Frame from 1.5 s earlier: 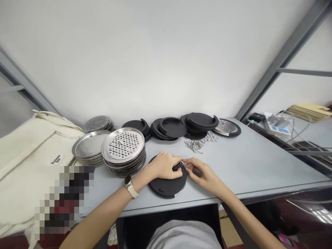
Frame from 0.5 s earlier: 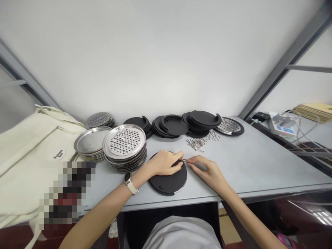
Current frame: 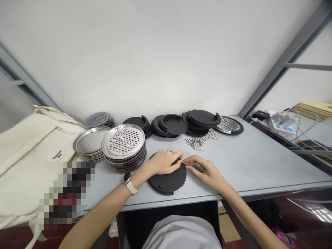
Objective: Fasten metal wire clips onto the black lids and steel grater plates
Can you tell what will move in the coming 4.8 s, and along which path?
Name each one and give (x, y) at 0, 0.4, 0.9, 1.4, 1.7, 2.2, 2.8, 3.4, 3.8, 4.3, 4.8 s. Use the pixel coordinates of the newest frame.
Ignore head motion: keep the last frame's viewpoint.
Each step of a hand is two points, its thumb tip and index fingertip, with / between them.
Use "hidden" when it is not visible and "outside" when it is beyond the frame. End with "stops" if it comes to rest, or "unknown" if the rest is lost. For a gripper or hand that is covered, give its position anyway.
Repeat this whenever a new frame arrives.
left hand: (181, 161)/(180, 158) (181, 161)/(179, 159) (178, 157)/(175, 160) (179, 163)/(173, 163) (177, 168)/(172, 164) (179, 168)/(173, 165) (177, 168)/(173, 165) (177, 168)/(173, 167) (179, 167)/(177, 166) (179, 167)/(176, 167) (179, 166)/(174, 167)

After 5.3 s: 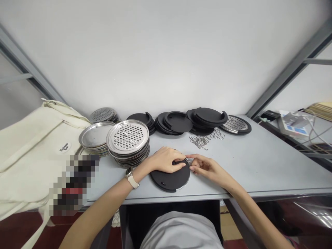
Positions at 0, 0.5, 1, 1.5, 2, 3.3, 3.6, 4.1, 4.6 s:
metal wire clip: (189, 160) (189, 160) (193, 160) (191, 162) (192, 162) (191, 164) (192, 164) (196, 167) (196, 163)
right hand: (191, 167)/(186, 159) (191, 163)/(190, 162) (193, 161)/(195, 163) (191, 164)/(194, 165) (193, 163)/(195, 165) (194, 163)/(193, 165) (194, 162)/(195, 164) (197, 166)/(198, 169) (196, 162)/(199, 165)

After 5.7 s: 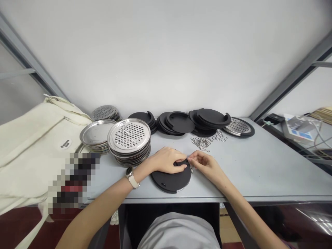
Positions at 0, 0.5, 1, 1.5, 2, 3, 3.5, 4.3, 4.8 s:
right hand: (188, 159)/(190, 162) (188, 159)/(188, 160) (192, 166)/(188, 160) (194, 171)/(187, 162) stops

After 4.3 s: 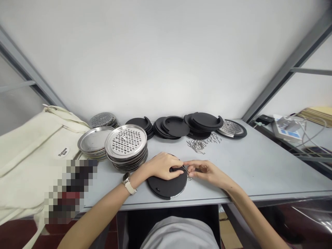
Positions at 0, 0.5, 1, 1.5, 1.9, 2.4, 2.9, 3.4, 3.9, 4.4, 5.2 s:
right hand: (190, 175)/(182, 166) (189, 175)/(182, 166) (189, 175)/(182, 163) (188, 172)/(184, 168) (189, 166)/(187, 170) (186, 169)/(189, 174) (189, 174)/(185, 166) (188, 173)/(187, 174) (189, 174)/(187, 170) (187, 170)/(187, 170) (187, 168)/(183, 166)

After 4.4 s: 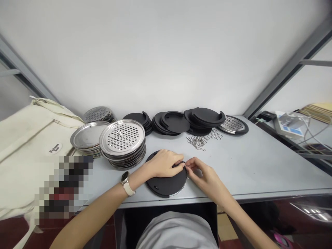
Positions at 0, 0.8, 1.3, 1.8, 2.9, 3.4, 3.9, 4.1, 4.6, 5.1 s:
right hand: (188, 167)/(187, 167) (188, 166)/(183, 163) (187, 165)/(182, 162) (187, 172)/(182, 162) (190, 173)/(180, 164) (188, 173)/(183, 162) (187, 173)/(182, 162) (189, 174)/(182, 164) (188, 173)/(183, 164) (188, 174)/(185, 169)

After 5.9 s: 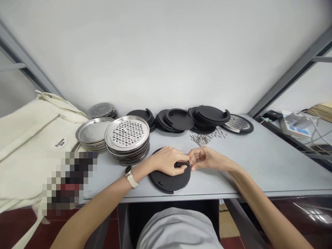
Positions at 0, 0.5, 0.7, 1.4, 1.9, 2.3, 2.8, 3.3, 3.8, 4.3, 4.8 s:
left hand: (184, 167)/(182, 166) (185, 167)/(181, 165) (186, 165)/(181, 164) (188, 163)/(182, 162) (188, 163)/(181, 162) (189, 163)/(186, 155) (189, 163)/(192, 156) (189, 163)/(193, 156) (188, 163)/(193, 155) (189, 163)/(191, 154) (190, 163)/(194, 153)
right hand: (194, 170)/(190, 164) (195, 170)/(191, 164) (196, 172)/(192, 163) (194, 166)/(189, 158) (195, 167)/(188, 157) (195, 166)/(188, 157) (195, 165)/(191, 159) (195, 165)/(191, 160) (195, 165)/(190, 158) stops

